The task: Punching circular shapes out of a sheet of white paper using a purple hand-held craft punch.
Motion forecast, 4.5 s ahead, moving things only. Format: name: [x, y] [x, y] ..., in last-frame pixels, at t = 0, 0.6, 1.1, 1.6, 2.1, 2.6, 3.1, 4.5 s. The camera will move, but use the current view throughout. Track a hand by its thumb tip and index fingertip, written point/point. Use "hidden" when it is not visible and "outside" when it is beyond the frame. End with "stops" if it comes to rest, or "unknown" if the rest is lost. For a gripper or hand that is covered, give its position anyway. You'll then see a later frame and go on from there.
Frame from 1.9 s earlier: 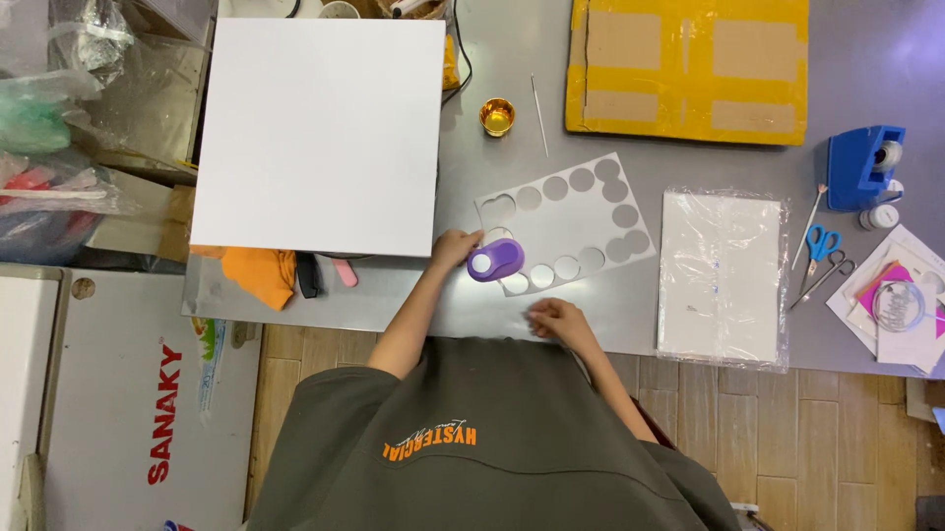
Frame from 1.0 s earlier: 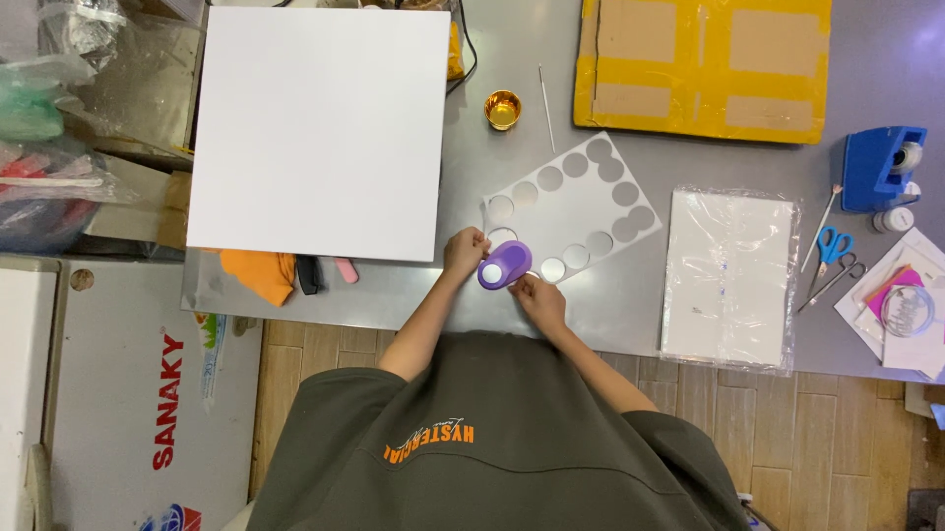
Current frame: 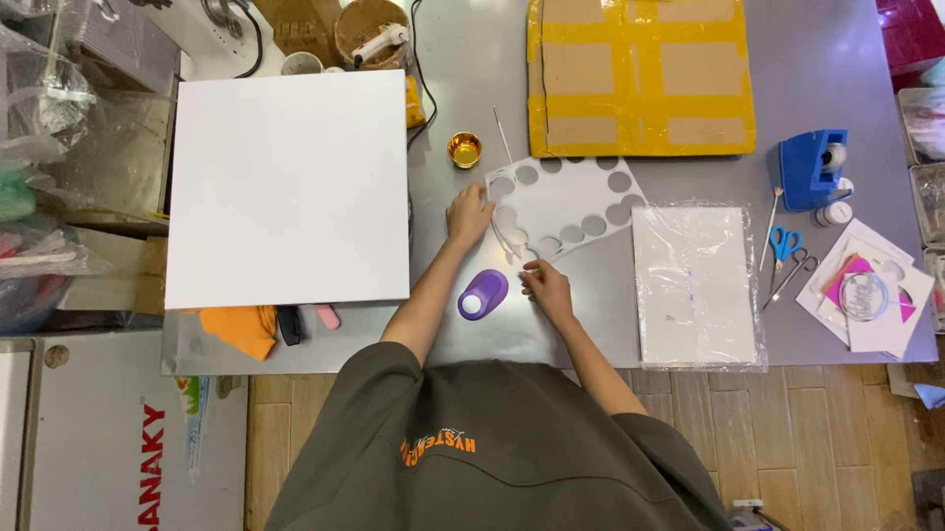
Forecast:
purple craft punch: [483, 294] [478, 296] [452, 286] [441, 280] [431, 287] [460, 307] [400, 312] [390, 320]
left hand: [495, 203]/[487, 192] [475, 291]/[461, 279] [448, 283]/[432, 274] [432, 274]/[413, 276] [417, 276]/[401, 280] [433, 297]/[452, 291] [408, 321]/[388, 295] [451, 297]/[455, 279]
right hand: [521, 273]/[523, 270] [532, 311]/[525, 309] [530, 313]/[526, 313] [533, 307]/[529, 307] [530, 303]/[526, 304] [505, 294]/[503, 289] [510, 330]/[512, 304] [507, 329]/[510, 309]

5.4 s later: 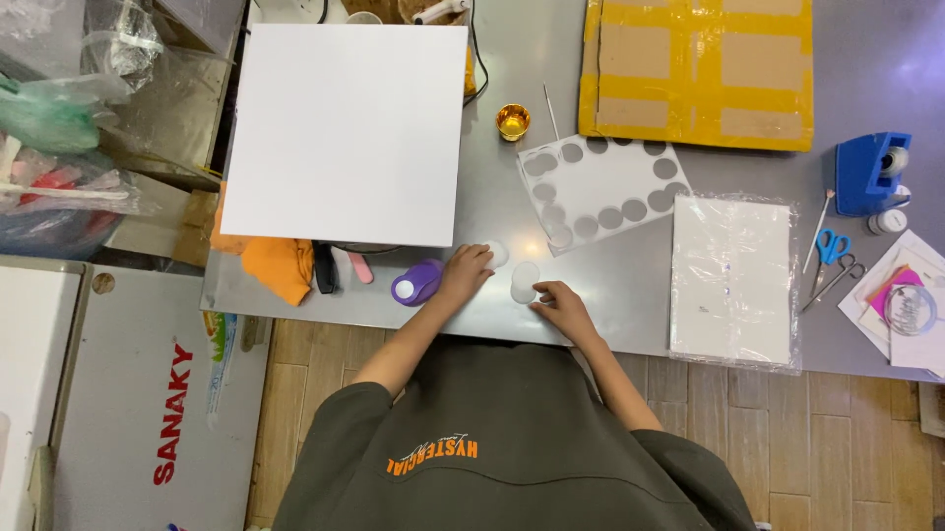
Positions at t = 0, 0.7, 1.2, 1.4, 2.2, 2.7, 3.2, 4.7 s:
white paper circle: hidden hidden hidden hidden [533, 257] [594, 261] [613, 275] [618, 284]
left hand: [491, 275]/[492, 256] [505, 253]/[503, 239] [504, 261]/[502, 244] [502, 253]/[501, 244] [531, 242]/[534, 218] [501, 249]/[504, 227] [504, 247]/[490, 226] [543, 263]/[549, 239]
right hand: [532, 305]/[536, 287] [534, 298]/[538, 281] [535, 297]/[537, 281] [535, 296]/[537, 280] [552, 256]/[552, 237] [605, 263]/[607, 251] [619, 272]/[629, 257] [566, 247]/[549, 245]

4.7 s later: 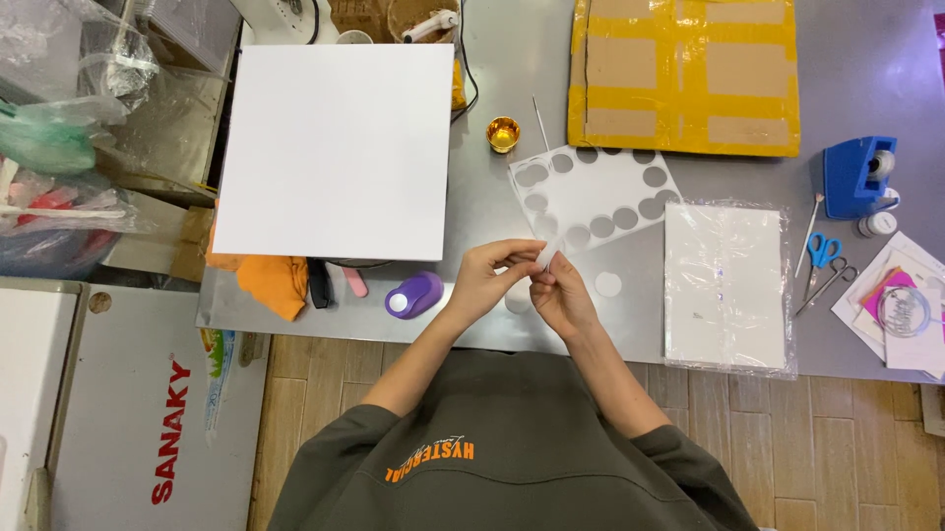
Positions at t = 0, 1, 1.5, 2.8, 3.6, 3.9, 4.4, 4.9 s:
stack of white paper circles: [548, 254] [569, 247] [554, 251] [557, 246] [554, 263] [549, 257] [547, 256] [568, 248]
crescent-shaped paper scrap: hidden hidden hidden hidden [517, 230] [515, 232] [523, 238] [483, 292]
left hand: [536, 267]/[542, 243] [482, 260]/[487, 249] [523, 255]/[525, 250] [518, 240]/[516, 240] [514, 241]/[506, 232] [514, 239]/[507, 236] [530, 245]/[524, 225] [480, 286]/[483, 281]
right hand: [559, 253]/[543, 251] [575, 253]/[571, 253] [563, 252]/[555, 252] [569, 248]/[562, 250] [563, 259]/[557, 247] [550, 258]/[549, 262] [551, 256]/[545, 257] [568, 250]/[564, 254]

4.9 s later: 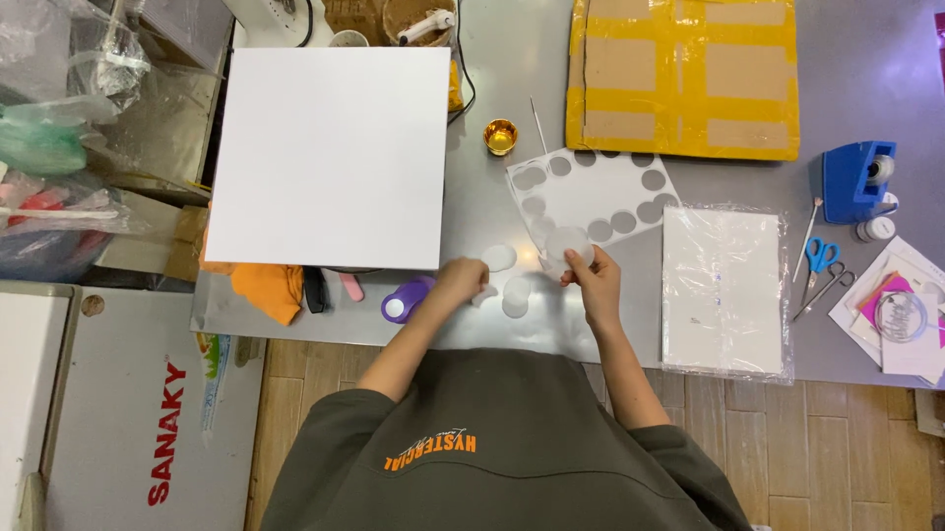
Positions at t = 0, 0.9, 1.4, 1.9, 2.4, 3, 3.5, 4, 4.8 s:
stack of white paper circles: [569, 249] [561, 285] [555, 281] [560, 279] [602, 283] [612, 285] [556, 277] [552, 269] [533, 262]
left hand: [481, 287]/[484, 282] [498, 257]/[507, 237] [515, 300]/[509, 288] [514, 267]/[513, 261] [513, 267]/[510, 254] [497, 256]/[489, 229] [496, 259]/[488, 231] [561, 301]/[553, 273] [531, 271]/[532, 244]
right hand: [569, 252]/[565, 256] [561, 289]/[565, 291] [555, 284]/[568, 286] [558, 276]/[581, 261] [612, 283]/[617, 277] [621, 285]/[626, 281] [566, 273]/[566, 267] [577, 249]/[532, 243] [549, 259]/[532, 248]

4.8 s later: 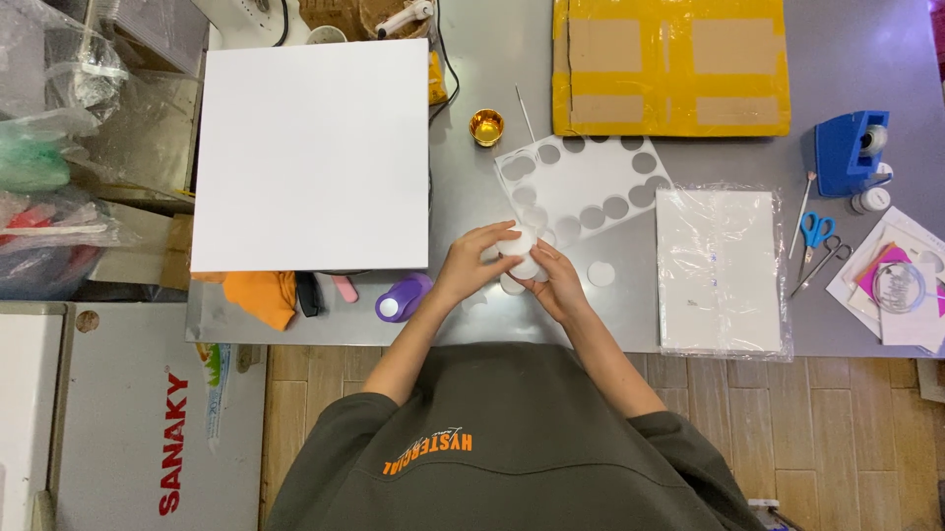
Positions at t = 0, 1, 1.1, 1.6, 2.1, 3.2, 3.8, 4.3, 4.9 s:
stack of white paper circles: [520, 251] [566, 235] [591, 241] [582, 287] [545, 287] stops
left hand: [517, 260]/[517, 233] [529, 223]/[531, 197] [528, 261]/[529, 235] [508, 276]/[510, 248] [501, 240]/[488, 223] [490, 244]/[487, 227] [507, 280]/[502, 249] [498, 278]/[491, 254] [490, 261]/[480, 237]
right hand: [535, 247]/[519, 236] [575, 222]/[575, 197] [593, 231]/[595, 208] [589, 266]/[577, 261] [543, 268]/[535, 267] [539, 274]/[524, 277] [564, 263]/[522, 275] [554, 259]/[524, 272] [529, 275]/[528, 281]

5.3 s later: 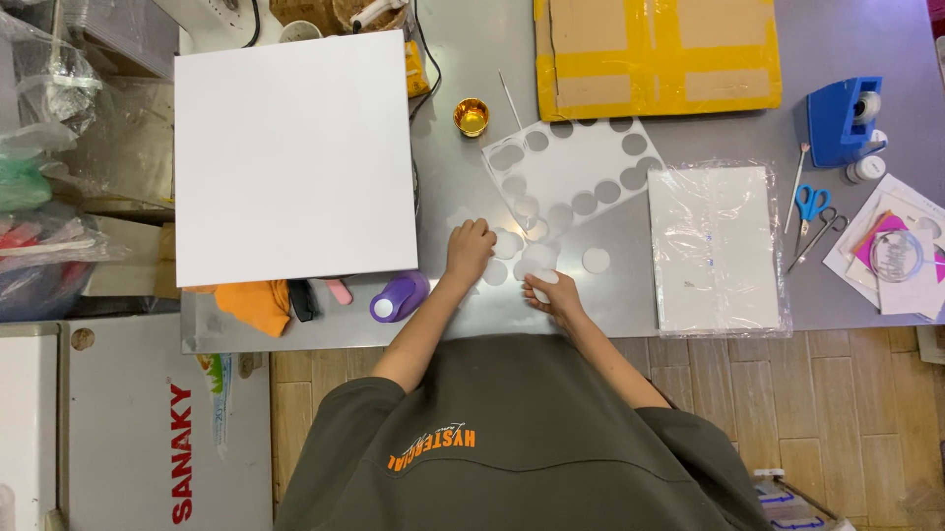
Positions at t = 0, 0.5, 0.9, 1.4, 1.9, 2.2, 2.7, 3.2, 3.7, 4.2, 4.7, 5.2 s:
stack of white paper circles: [540, 276] [549, 269] [549, 256] [564, 260] [563, 264] [570, 263] [564, 259] [612, 254] [600, 259] [600, 261] [537, 227] [557, 255]
left hand: [493, 253]/[493, 242] [519, 242]/[511, 237] [524, 238]/[526, 229] [532, 252]/[528, 246] [533, 248]/[534, 234] [524, 232]/[523, 220] [536, 225]/[533, 215] [500, 232]/[496, 220] [505, 256]/[497, 228] [505, 253]/[499, 240] [515, 202]/[521, 191] [483, 267]/[467, 235]
right hand: [526, 275]/[527, 277] [531, 274]/[535, 275] [537, 259]/[542, 258] [553, 256]/[551, 257] [561, 246]/[550, 252] [586, 240]/[548, 241] [563, 237]/[552, 240] [596, 241]/[595, 244] [599, 261]/[616, 260] [593, 250]/[609, 248] [570, 202]/[532, 196] [559, 239]/[551, 224]

